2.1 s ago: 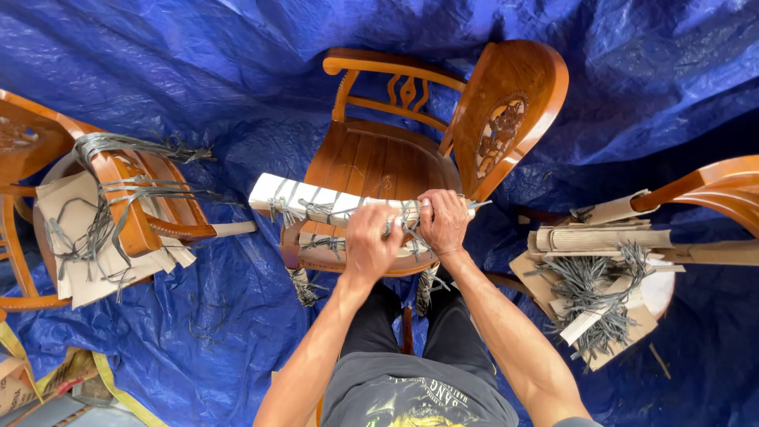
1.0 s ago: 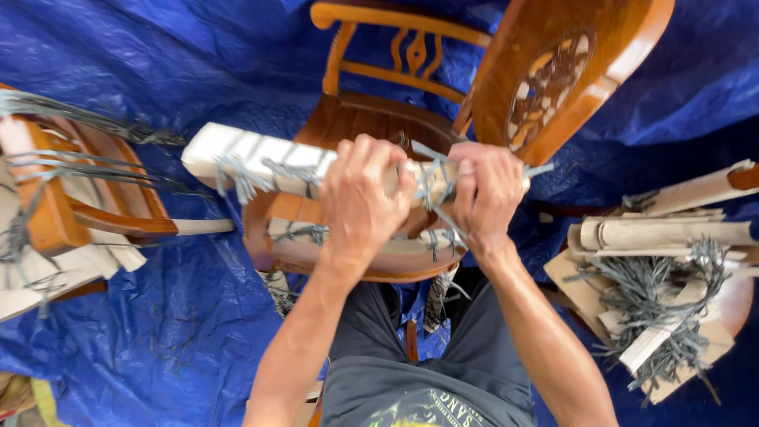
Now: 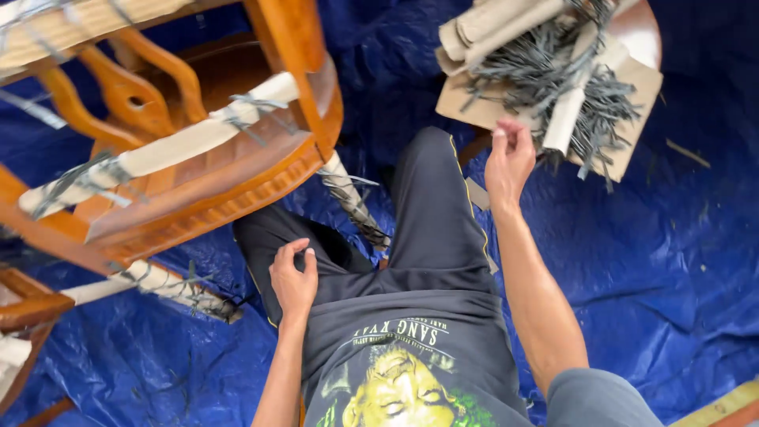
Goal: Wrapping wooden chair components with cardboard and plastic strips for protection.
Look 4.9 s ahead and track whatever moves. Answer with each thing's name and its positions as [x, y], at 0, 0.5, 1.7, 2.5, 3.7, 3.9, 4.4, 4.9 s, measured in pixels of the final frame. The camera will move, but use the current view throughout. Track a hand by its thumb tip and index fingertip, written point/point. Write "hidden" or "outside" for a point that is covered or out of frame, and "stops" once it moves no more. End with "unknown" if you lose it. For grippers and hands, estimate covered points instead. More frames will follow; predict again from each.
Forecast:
small bundle of grey plastic strips: [589, 36] [571, 45] [373, 143] [372, 166] [552, 69] stops
single grey plastic strip: hidden hidden hidden [289, 178] [339, 148] [342, 159] [306, 139] [288, 150]
left hand: [309, 251]/[305, 242] [330, 247]/[330, 239] [361, 186]/[364, 176] [312, 188]/[311, 182] [299, 151]/[289, 141] [285, 111]/[277, 94] [274, 120]/[272, 92] [282, 82]/[263, 72]
right hand: [500, 136]/[499, 129] [561, 60]/[569, 55] [391, 188]/[399, 170] [400, 189]/[404, 179] [355, 165]/[351, 168] [348, 165]/[348, 169] [299, 117]/[292, 122] [289, 122]/[285, 111]

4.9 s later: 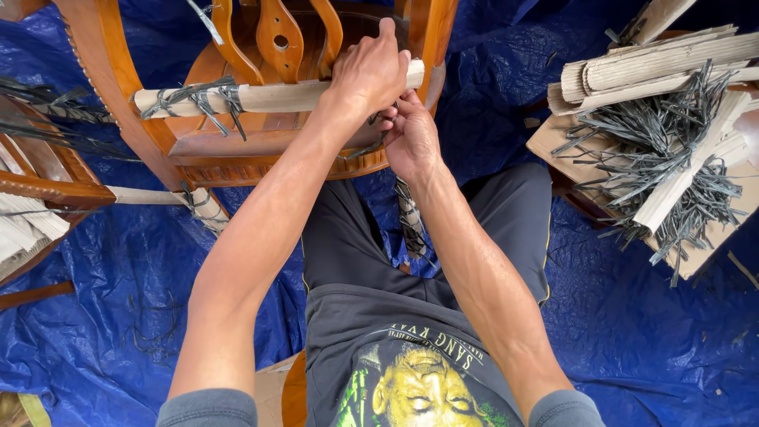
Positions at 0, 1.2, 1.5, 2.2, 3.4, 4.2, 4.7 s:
single grey plastic strip: [382, 121] [439, 66] [450, 53] [441, 60] [424, 66] [420, 53] [415, 61]
left hand: [402, 52]/[385, 38] [426, 43]/[431, 27] [433, 52]/[440, 32] [403, 42]/[421, 34] [414, 18]/[410, 14] [425, 26]/[426, 18] [411, 122]/[391, 95]
right hand: [394, 93]/[394, 81] [434, 72]/[423, 72] [433, 57]/[428, 74] [422, 62]/[412, 58] [422, 71]/[431, 77] [422, 61]/[427, 43] [419, 50]/[429, 48]

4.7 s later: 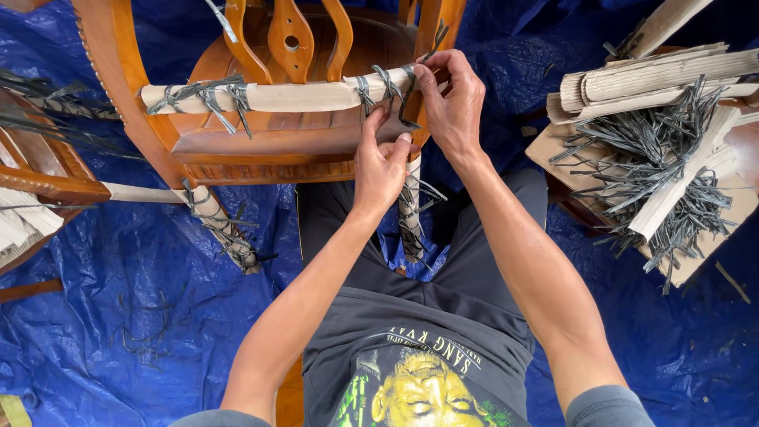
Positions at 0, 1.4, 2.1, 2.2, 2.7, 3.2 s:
single grey plastic strip: [413, 77] [425, 82] [421, 76] [420, 77] [425, 86] [419, 86]
left hand: [408, 136]/[388, 109] [429, 62]/[423, 69] [414, 86]/[417, 58] [419, 91]/[417, 63] [408, 81]/[403, 63] [408, 71]/[412, 61]
right hand: [417, 67]/[426, 65] [409, 92]/[406, 78] [429, 71]/[421, 83] [428, 72]/[421, 85] [418, 96]/[427, 89] [421, 76]/[426, 67]

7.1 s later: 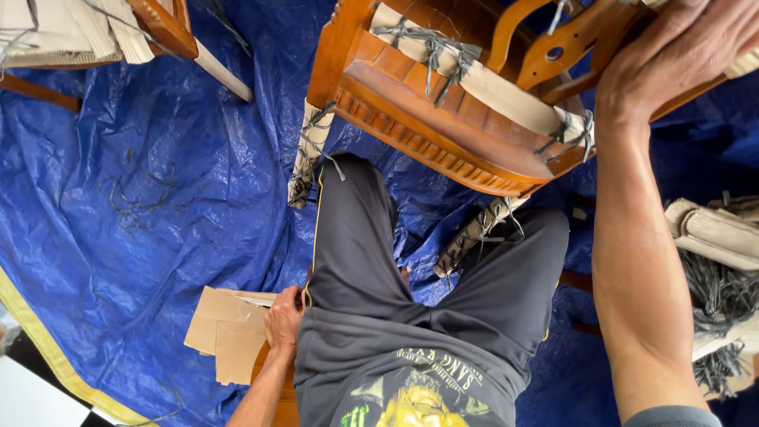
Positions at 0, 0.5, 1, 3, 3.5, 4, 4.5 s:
low round wooden stool: [279, 385] [275, 368] [320, 340] [415, 326] [417, 315] [420, 314] [400, 327]
left hand: [304, 290]/[298, 294] [293, 284]/[296, 279] [294, 284]/[293, 286] [321, 288]/[318, 274] [309, 285]/[307, 274] [302, 282]/[303, 276] [292, 258]/[296, 257]

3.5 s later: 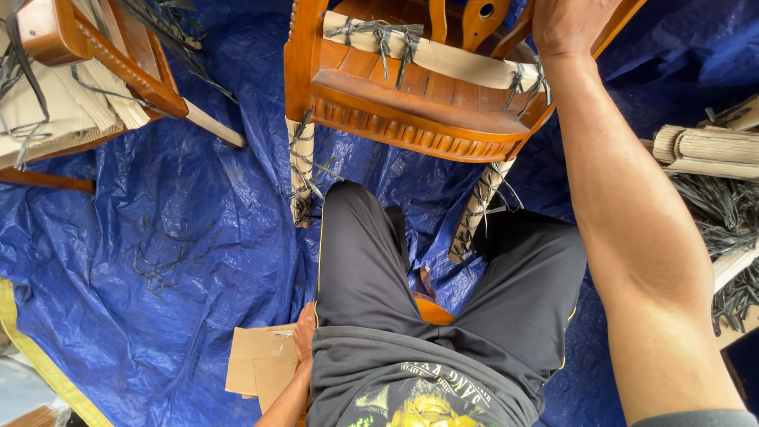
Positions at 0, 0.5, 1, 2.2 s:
low round wooden stool: [425, 318] [430, 317] [448, 357] [448, 357]
left hand: [318, 314]/[315, 305] [312, 313]/[312, 308] [293, 292]/[298, 290] [328, 291]/[324, 290]

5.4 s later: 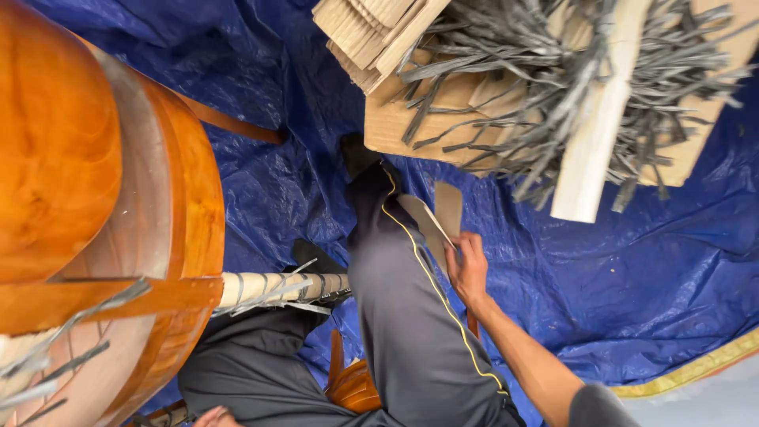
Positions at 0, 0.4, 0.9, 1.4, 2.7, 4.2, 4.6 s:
wide curved cardboard strip: [425, 225] [437, 276] [303, 324] [260, 279] [331, 260] [323, 189] outside
narrow corrugated cardboard strip: [448, 211] [520, 279] [513, 185] outside stops
left hand: [191, 418]/[195, 409] [424, 347]/[391, 313] [343, 362]/[340, 354] [314, 354]/[311, 345] [388, 314]/[393, 301] [395, 289]/[380, 262] [358, 50]/[335, 5]
right hand: [447, 247]/[451, 241] [474, 301]/[488, 300] [478, 189]/[457, 163] [399, 378]/[392, 338] outside outside outside

